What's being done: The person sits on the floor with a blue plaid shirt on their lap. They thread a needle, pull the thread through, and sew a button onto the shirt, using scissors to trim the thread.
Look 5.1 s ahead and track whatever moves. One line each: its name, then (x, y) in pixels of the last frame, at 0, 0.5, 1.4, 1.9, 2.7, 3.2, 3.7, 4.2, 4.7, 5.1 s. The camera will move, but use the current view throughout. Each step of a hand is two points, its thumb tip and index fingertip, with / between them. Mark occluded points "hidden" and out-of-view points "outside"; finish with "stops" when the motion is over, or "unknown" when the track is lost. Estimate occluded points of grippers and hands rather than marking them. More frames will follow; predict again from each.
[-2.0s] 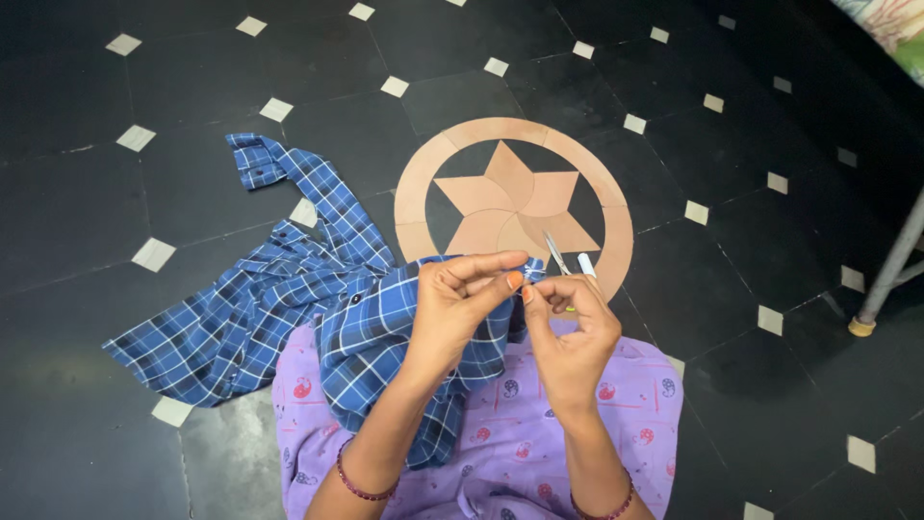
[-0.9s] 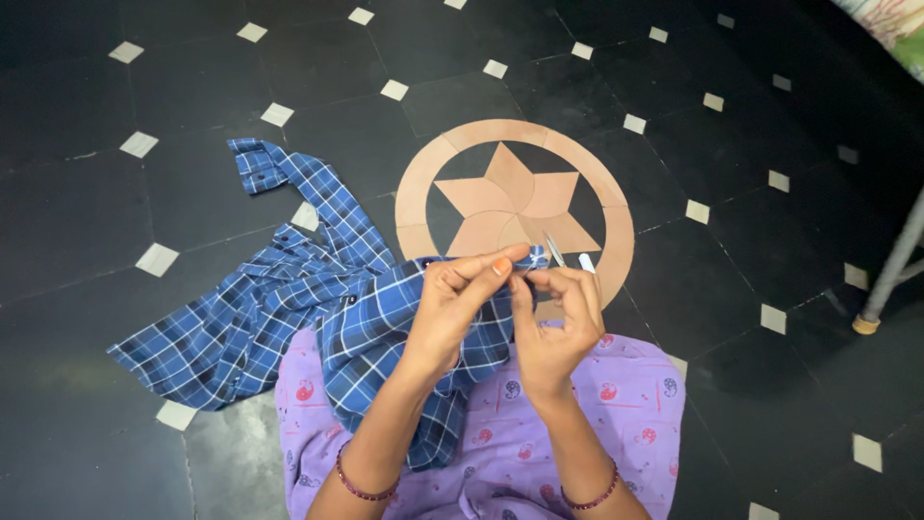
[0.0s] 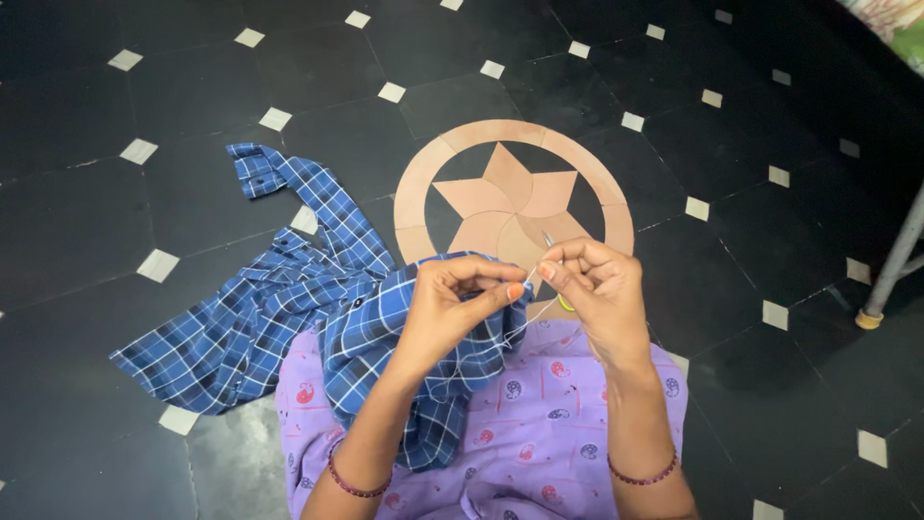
needle with white thread: (533, 272) (524, 286) (477, 351) (442, 431) (538, 251) (533, 255) (636, 191) (724, 78) (744, 124) (531, 246)
left hand: (516, 288)/(519, 274) (508, 286)/(511, 271) (500, 277)/(501, 254) (470, 234)/(470, 213) (520, 274)/(522, 243) (521, 273)/(525, 240) (521, 283)/(527, 260) (520, 303)/(532, 285) (513, 304)/(523, 287) (509, 284)/(516, 264)
right hand: (545, 270)/(545, 265) (533, 292)/(532, 286) (471, 362)/(474, 357) (435, 462)/(436, 441) (550, 252)/(545, 243) (538, 260)/(539, 259) (641, 189)/(628, 191) (739, 67)/(738, 74) (764, 112)/(771, 99) (559, 252)/(541, 252)

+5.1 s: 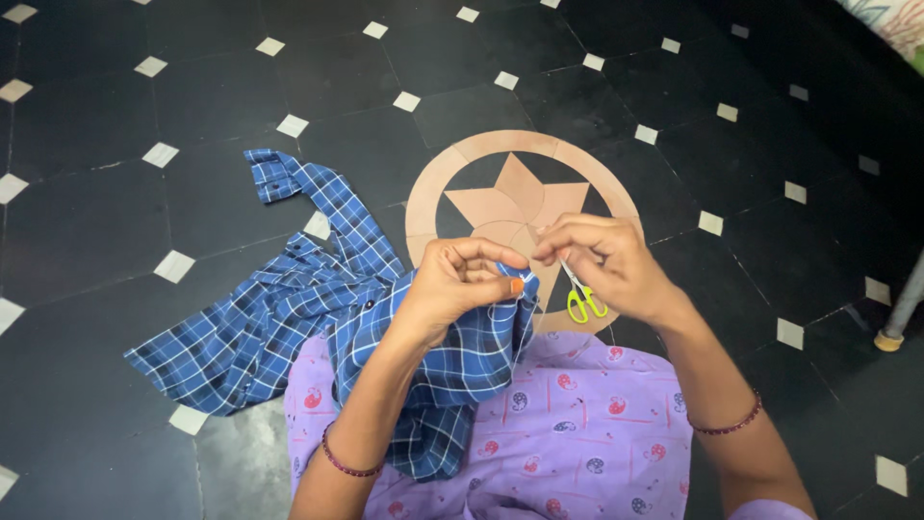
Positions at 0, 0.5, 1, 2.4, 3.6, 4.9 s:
needle with white thread: (536, 248) (535, 277) (558, 243) (631, 131) (682, 99) (676, 109)
left hand: (513, 286)/(520, 266) (513, 288)/(518, 270) (515, 292)/(523, 274) (521, 289)/(530, 284) (522, 311)/(526, 292) (539, 310)/(550, 292)
right hand: (563, 255)/(545, 254) (544, 289)/(542, 279) (566, 246)/(570, 237) (624, 151)/(628, 156) (671, 117)/(670, 135) (666, 127)/(665, 136)

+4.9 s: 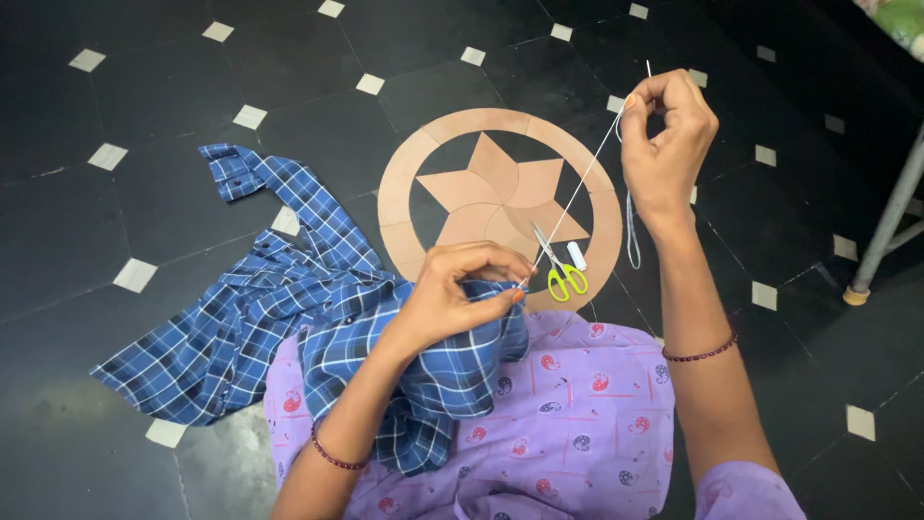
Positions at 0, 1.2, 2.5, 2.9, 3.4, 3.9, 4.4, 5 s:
blue plaid shirt: (339, 318) (334, 308) (307, 326) (299, 333) stops
needle with white thread: (645, 78) (581, 238) hidden hidden hidden hidden hidden hidden
scissors with yellow-green handles: (554, 263) (554, 263) (560, 306) (530, 312) (516, 310) (499, 311) (492, 315) (488, 314)
left hand: (515, 294)/(525, 274) (464, 286)/(471, 237) (435, 305)/(457, 246) (438, 313)/(464, 249) (436, 311)/(474, 254) (454, 316)/(480, 256) (455, 317)/(481, 258) (454, 326)/(479, 263)
right hand: (636, 97)/(636, 107) (585, 231)/(584, 228) (567, 352)/(594, 299) (545, 365)/(565, 300) (528, 362)/(555, 298) (514, 358)/(545, 295) (505, 358)/(543, 298) (515, 343)/(543, 299)

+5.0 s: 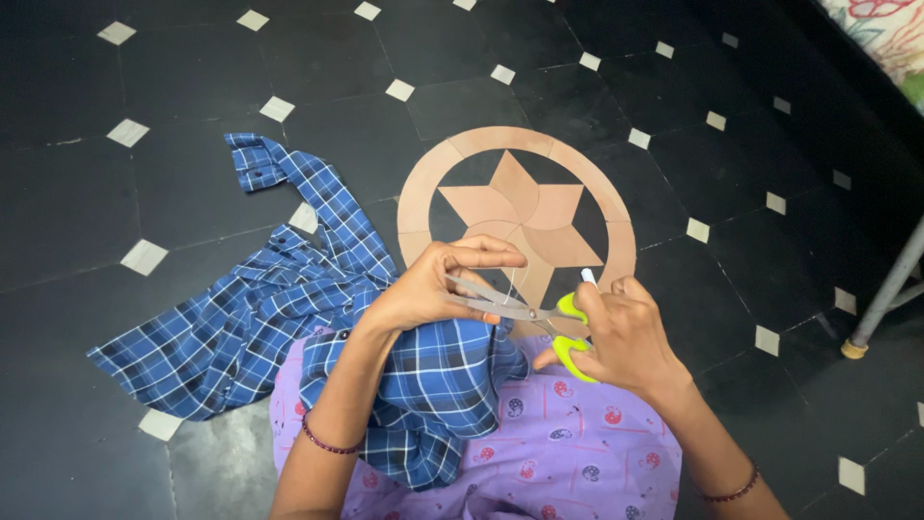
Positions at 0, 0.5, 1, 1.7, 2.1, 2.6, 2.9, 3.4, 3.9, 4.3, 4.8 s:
blue plaid shirt: (339, 318) (340, 321) (341, 322) (352, 307) (364, 298) (360, 305) (358, 305) (382, 325) (386, 323) (408, 329) (370, 318)
needle with white thread: hidden hidden hidden hidden hidden (531, 267) (579, 250) (535, 320) hidden hidden hidden
scissors with yellow-green handles: (536, 315) (530, 317) (527, 319) (610, 258) (571, 273) (579, 271) stops
left hand: (491, 326)/(522, 266) (494, 333)/(528, 274) (494, 335)/(527, 286) (490, 309)/(514, 250) (497, 311)/(525, 249) (505, 310)/(530, 249) (502, 284)/(514, 241) (490, 247)/(483, 267) (459, 374)/(451, 359) (435, 473)/(414, 462) (478, 372)/(478, 367)
right hand: (546, 349)/(577, 308) (531, 359)/(573, 313) (524, 360)/(566, 310) (596, 275)/(622, 264) (575, 292)/(599, 275) (554, 270)/(532, 258) (597, 242)/(588, 250) (511, 304)/(500, 277) (619, 292)/(615, 303) (736, 362)/(734, 380) (646, 345)/(625, 323)

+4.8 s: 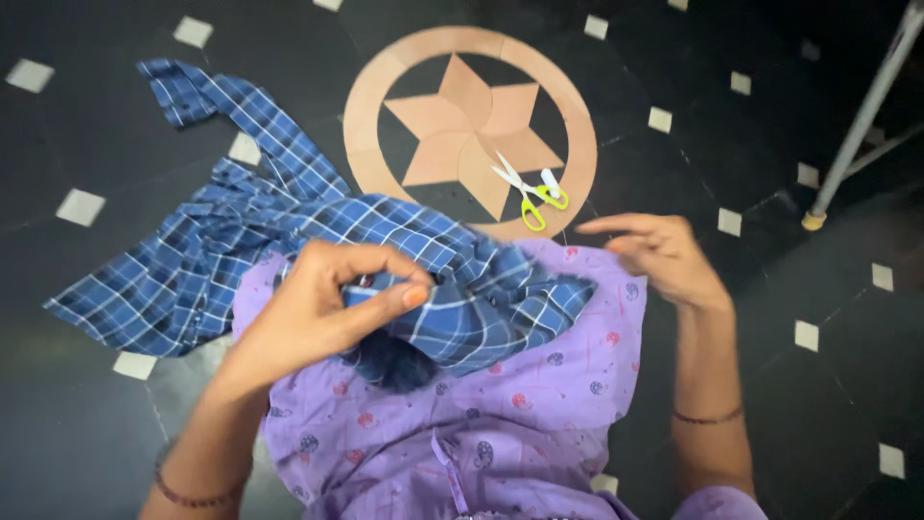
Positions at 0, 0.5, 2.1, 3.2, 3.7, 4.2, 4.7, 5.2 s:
blue plaid shirt: (303, 253) (229, 293) (332, 151) (339, 315) (347, 309) (347, 309) (355, 288) (347, 279)
needle with white thread: hidden (590, 301) (832, 215) hidden (604, 275) (647, 293) (638, 319) hidden
left hand: (418, 296)/(421, 292) (169, 180)/(174, 144) unknown
right hand: (612, 254)/(591, 233) (536, 290)/(528, 291) (865, 140)/(848, 157) (597, 268)/(608, 285) (594, 264)/(596, 267) (650, 293)/(643, 278) (640, 315)/(623, 269) (606, 314)/(597, 304)

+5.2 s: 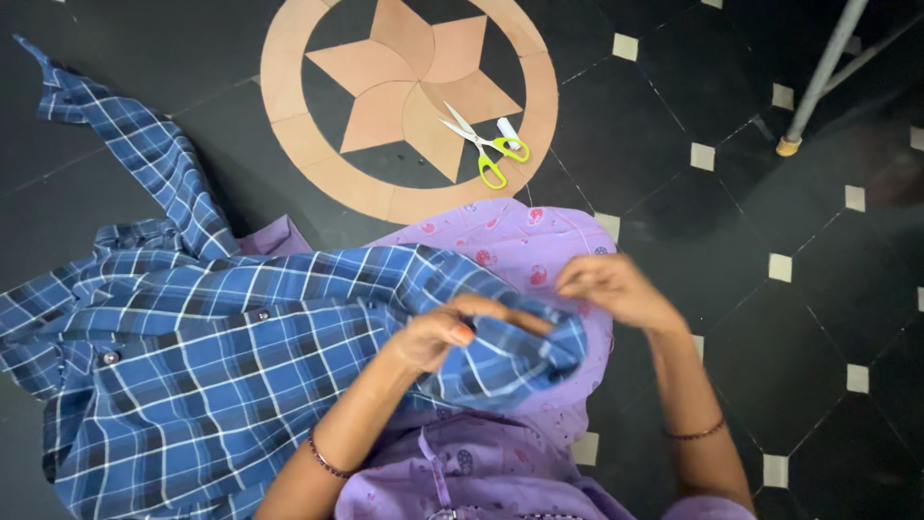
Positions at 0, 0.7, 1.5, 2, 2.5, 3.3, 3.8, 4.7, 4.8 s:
blue plaid shirt: (245, 347) (241, 369) (246, 387) (339, 379) (321, 350) (282, 352) stops
needle with white thread: hidden hidden hidden (812, 320) (751, 301) (684, 281) (683, 250) (542, 165) (564, 159)
left hand: (469, 335)/(516, 339) (496, 274)/(501, 263) (598, 392)/(620, 363) (443, 337)/(433, 326) (311, 381)/(296, 362) (53, 408)/(48, 391) (436, 408)/(458, 371) (462, 258)/(478, 261) (425, 246)/(439, 251)
right hand: (567, 301)/(557, 290) (519, 274)/(502, 246) (506, 229)/(499, 206) (818, 254)/(812, 244) (671, 202)/(664, 197) (686, 224)/(685, 220) (661, 191)/(659, 187) (539, 125)/(525, 131) (572, 101)/(561, 108)

